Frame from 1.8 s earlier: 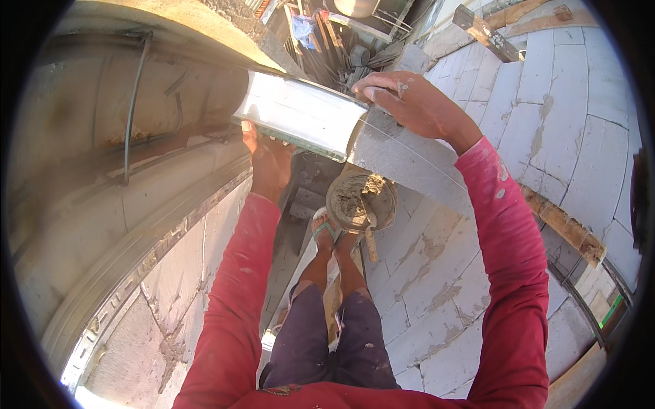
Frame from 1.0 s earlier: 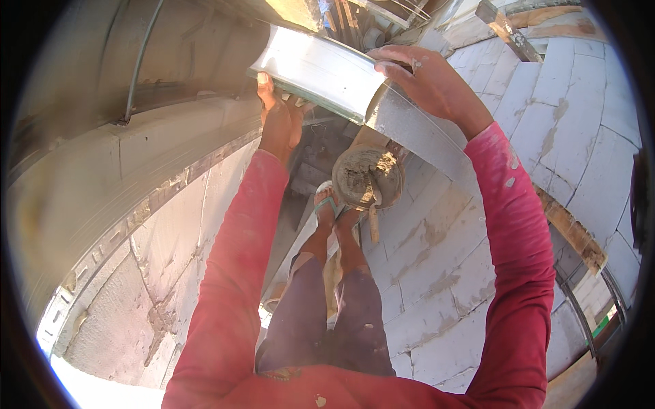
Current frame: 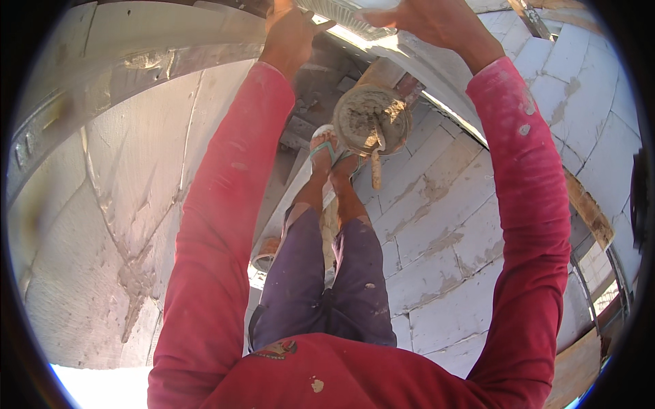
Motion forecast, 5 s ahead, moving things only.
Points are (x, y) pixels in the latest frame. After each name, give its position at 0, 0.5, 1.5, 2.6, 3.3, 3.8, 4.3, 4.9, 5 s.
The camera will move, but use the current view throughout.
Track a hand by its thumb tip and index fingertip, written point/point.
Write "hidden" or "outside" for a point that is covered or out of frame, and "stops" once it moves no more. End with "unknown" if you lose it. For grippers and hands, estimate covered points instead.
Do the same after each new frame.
ribbed glass block with white edges: (348, 10) (344, 14) outside (336, 3) (320, 10) (318, 14) (331, 6) outside outside
right hand: (370, 14)/outside (368, 20)/outside outside outside outside outside outside outside outside

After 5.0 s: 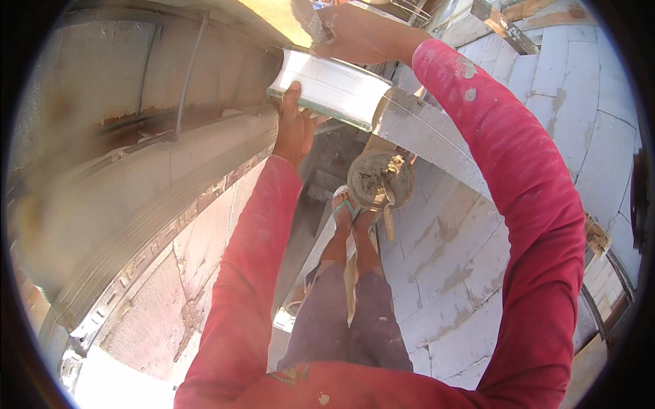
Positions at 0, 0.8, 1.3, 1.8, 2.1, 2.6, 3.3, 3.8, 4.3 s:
ribbed glass block with white edges: (330, 89) (346, 104) (345, 96) (332, 87) (337, 85) (333, 86) (329, 88) stops
left hand: (293, 83)/(303, 80) (295, 76)/(311, 68) (294, 76)/(313, 67) (297, 81)/(303, 73) (300, 80)/(305, 74) (298, 82)/(302, 74) stops
right hand: (317, 50)/(310, 29) (316, 31)/(341, 28) (323, 34)/(338, 30) (317, 38)/(330, 30) (321, 39)/(344, 32) (329, 51)/(328, 31) (307, 42)/(311, 20) (311, 36)/(324, 27) (304, 41)/(315, 21)

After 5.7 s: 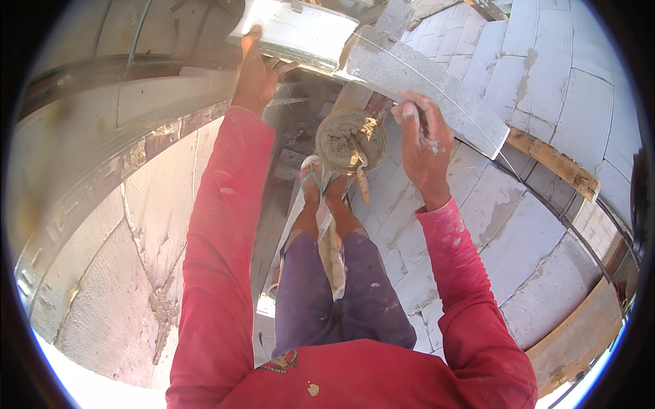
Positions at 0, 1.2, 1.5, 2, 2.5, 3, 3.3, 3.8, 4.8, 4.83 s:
ribbed glass block with white edges: (295, 33) (297, 63) (299, 57) (296, 42) (299, 39) (293, 37) (283, 30) (286, 27) (279, 24) (279, 24)
left hand: (256, 29)/(263, 27) (250, 22)/(281, 8) (254, 16)/(287, 6) outside (241, 7)/outside (245, 17)/(268, 4) (225, 13)/(272, 3) (257, 15)/(268, 4) (250, 23)/(265, 12) (249, 22)/(263, 12)
right hand: (404, 109)/(400, 96) (325, 80)/(324, 73) (323, 66)/(320, 58) (329, 65)/(327, 57) (329, 63)/(327, 59) (326, 63)/(325, 58) (322, 63)/(321, 58) (321, 63)/(320, 58) (313, 68)/(308, 62) (312, 67)/(308, 61)

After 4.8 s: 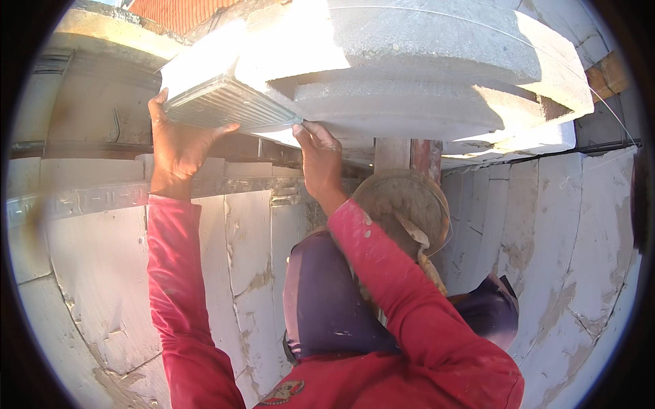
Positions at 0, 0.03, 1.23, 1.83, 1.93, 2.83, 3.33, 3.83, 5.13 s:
ribbed glass block with white edges: (220, 87) (220, 87) (217, 93) (226, 88) (231, 88) (230, 109) (239, 94) (244, 91) (251, 89)
left hand: (165, 90)/(203, 82) (165, 89)/(202, 82) (160, 93)/(202, 87) (172, 95)/(206, 97) (178, 95)/(211, 99) (180, 116)/(219, 122) (191, 104)/(226, 106) (198, 102)/(226, 107) (200, 103)/(229, 103)
right hand: (296, 130)/(294, 127) (295, 130)/(293, 127) (297, 133)/(297, 130) (285, 164)/(278, 160) (278, 109)/(268, 107) (113, 40)/(142, 30) (129, 16)/outside (104, 17)/(134, 1) (137, 16)/(173, 5)

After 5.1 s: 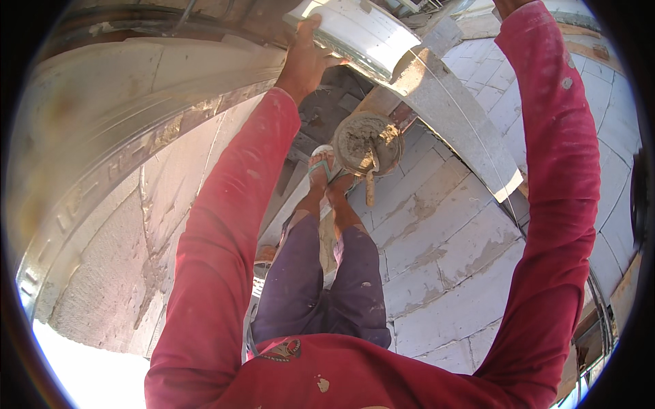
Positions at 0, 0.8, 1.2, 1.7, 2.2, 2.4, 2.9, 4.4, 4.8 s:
ribbed glass block with white edges: (358, 35) (357, 32) (355, 31) (349, 33) (351, 34) (352, 33) (353, 33) (345, 39) (353, 29)
left hand: (317, 19)/(324, 18) (318, 19)/(321, 18) (321, 22)/(312, 19) (316, 22)/(309, 20) (317, 25)/(306, 23) (319, 24)/(310, 21) (318, 23)/(313, 21) (311, 15)/(334, 17) (314, 18)/(322, 20)

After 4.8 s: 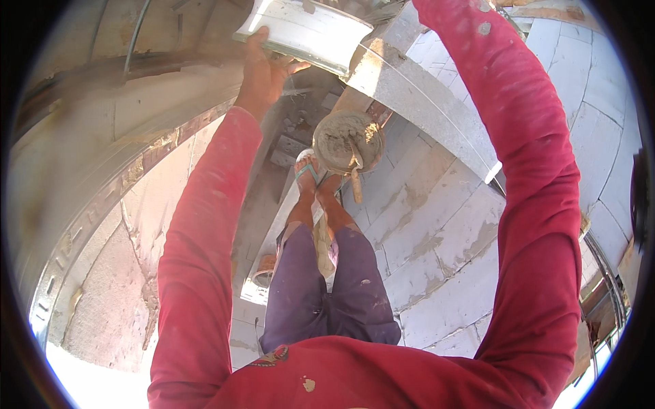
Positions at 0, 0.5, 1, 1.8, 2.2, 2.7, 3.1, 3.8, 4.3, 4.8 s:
ribbed glass block with white edges: (305, 34) (304, 34) (302, 35) (314, 49) (313, 49) (298, 37) (297, 38) (320, 46) (318, 49) (296, 39)
left hand: (262, 31)/(275, 30) (263, 30)/(276, 29) (262, 30)/(275, 31) (257, 28)/(282, 19) (250, 29)/(271, 19) (242, 63)/(276, 60) (257, 50)/(286, 46) (274, 56)/(282, 53) (274, 52)/(286, 44) (303, 76)/(319, 74)
right hand: outside outside outside (351, 27)/(341, 20) (347, 23)/(334, 21) (342, 25)/(331, 13) (345, 28)/(333, 12) (352, 17)/(348, 21) (347, 21)/(339, 14) (352, 26)/(338, 15)

